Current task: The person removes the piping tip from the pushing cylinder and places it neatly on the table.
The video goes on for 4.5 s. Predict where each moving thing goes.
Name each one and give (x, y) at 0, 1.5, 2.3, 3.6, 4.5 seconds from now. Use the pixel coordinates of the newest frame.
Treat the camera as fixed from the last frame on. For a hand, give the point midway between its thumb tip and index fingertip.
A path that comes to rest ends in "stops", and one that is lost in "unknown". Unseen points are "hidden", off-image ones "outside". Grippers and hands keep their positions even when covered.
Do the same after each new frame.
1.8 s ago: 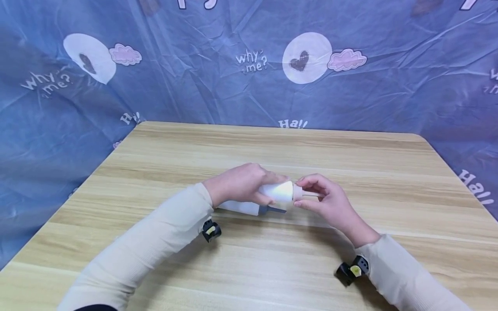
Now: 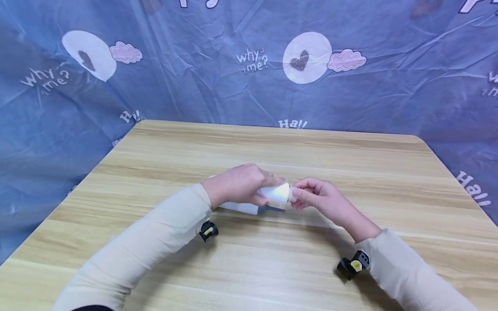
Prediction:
white piping cylinder with pink end: (266, 193) (268, 189) (267, 193) (262, 185) (246, 172)
left hand: (283, 194) (283, 191) (283, 194) (277, 187) (256, 174)

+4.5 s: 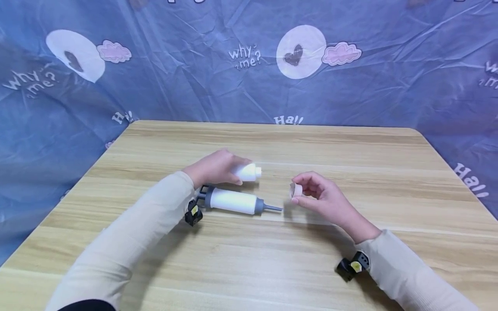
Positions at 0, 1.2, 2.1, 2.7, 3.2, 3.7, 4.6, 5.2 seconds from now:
white piping cylinder with pink end: (240, 172) (235, 178) (226, 178) stops
pink screw ring: (296, 190) (297, 191) (297, 189) (296, 187) (295, 186) (295, 187) (288, 183) (285, 182)
left hand: (251, 174) (248, 181) (268, 170) (291, 182) (295, 184) (296, 185) (292, 181) (289, 180)
right hand: (299, 192) (300, 193) (300, 191) (301, 192) (300, 189) (300, 189) (308, 188) (310, 192)

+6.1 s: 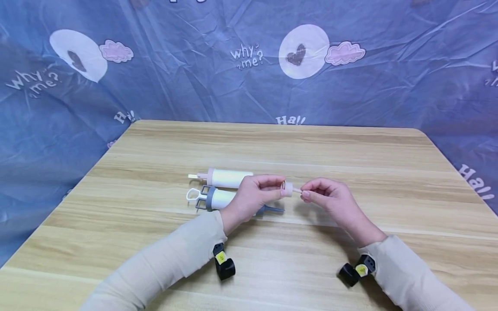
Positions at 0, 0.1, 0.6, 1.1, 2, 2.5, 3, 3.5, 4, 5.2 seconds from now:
pink piping tip: (296, 191) (296, 191) (283, 192) (283, 192) (283, 191) (284, 191) (289, 190) (303, 189) (316, 185) (325, 189)
pink screw ring: (288, 188) (288, 189) (292, 193) (293, 194) (294, 190) (295, 188) (299, 189) (315, 189) (335, 185) (349, 188)
left hand: (292, 187) (292, 188) (295, 191) (295, 194) (296, 191) (298, 189) (302, 188) (316, 188) (324, 185) (332, 184)
right hand: (308, 193) (307, 193) (305, 197) (306, 197) (307, 190) (303, 192) (305, 191) (320, 191) (342, 185) (355, 185)

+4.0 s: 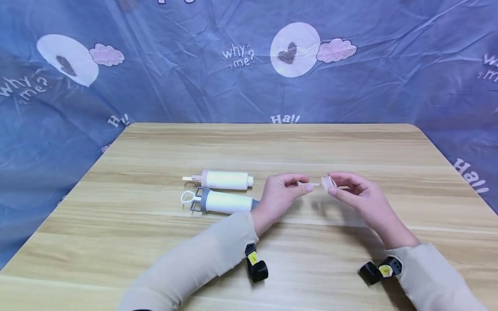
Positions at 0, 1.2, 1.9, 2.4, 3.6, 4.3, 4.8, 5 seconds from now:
pink piping tip: (309, 184) (319, 188) (321, 188) (322, 188) (314, 186) stops
pink screw ring: (328, 183) (344, 186) stops
left hand: (317, 183) (326, 183) (326, 180) (326, 181) (330, 170) (291, 163) (251, 186) (245, 195)
right hand: (335, 183) (350, 183) (350, 184) (349, 185) (350, 184) (347, 178) (350, 167) (344, 165)

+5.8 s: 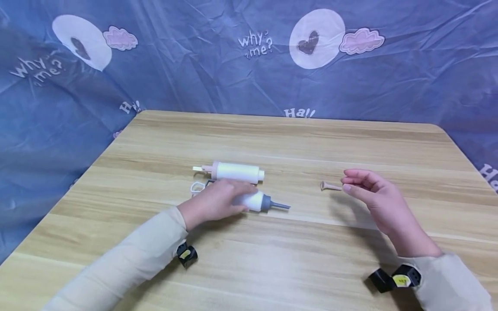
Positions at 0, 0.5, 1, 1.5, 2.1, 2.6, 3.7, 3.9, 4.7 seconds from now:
white piping cylinder with gray nozzle: (246, 200) (246, 202) (248, 205) (254, 208) (261, 210) (266, 210) (267, 217) (267, 220) (270, 223)
left hand: (257, 203) (257, 204) (260, 206) (268, 208) (277, 209) (280, 209) (283, 219) stops
right hand: (351, 182) (339, 188) (323, 190) (303, 200) (293, 207) (290, 209) (297, 222) (298, 225) (292, 221)

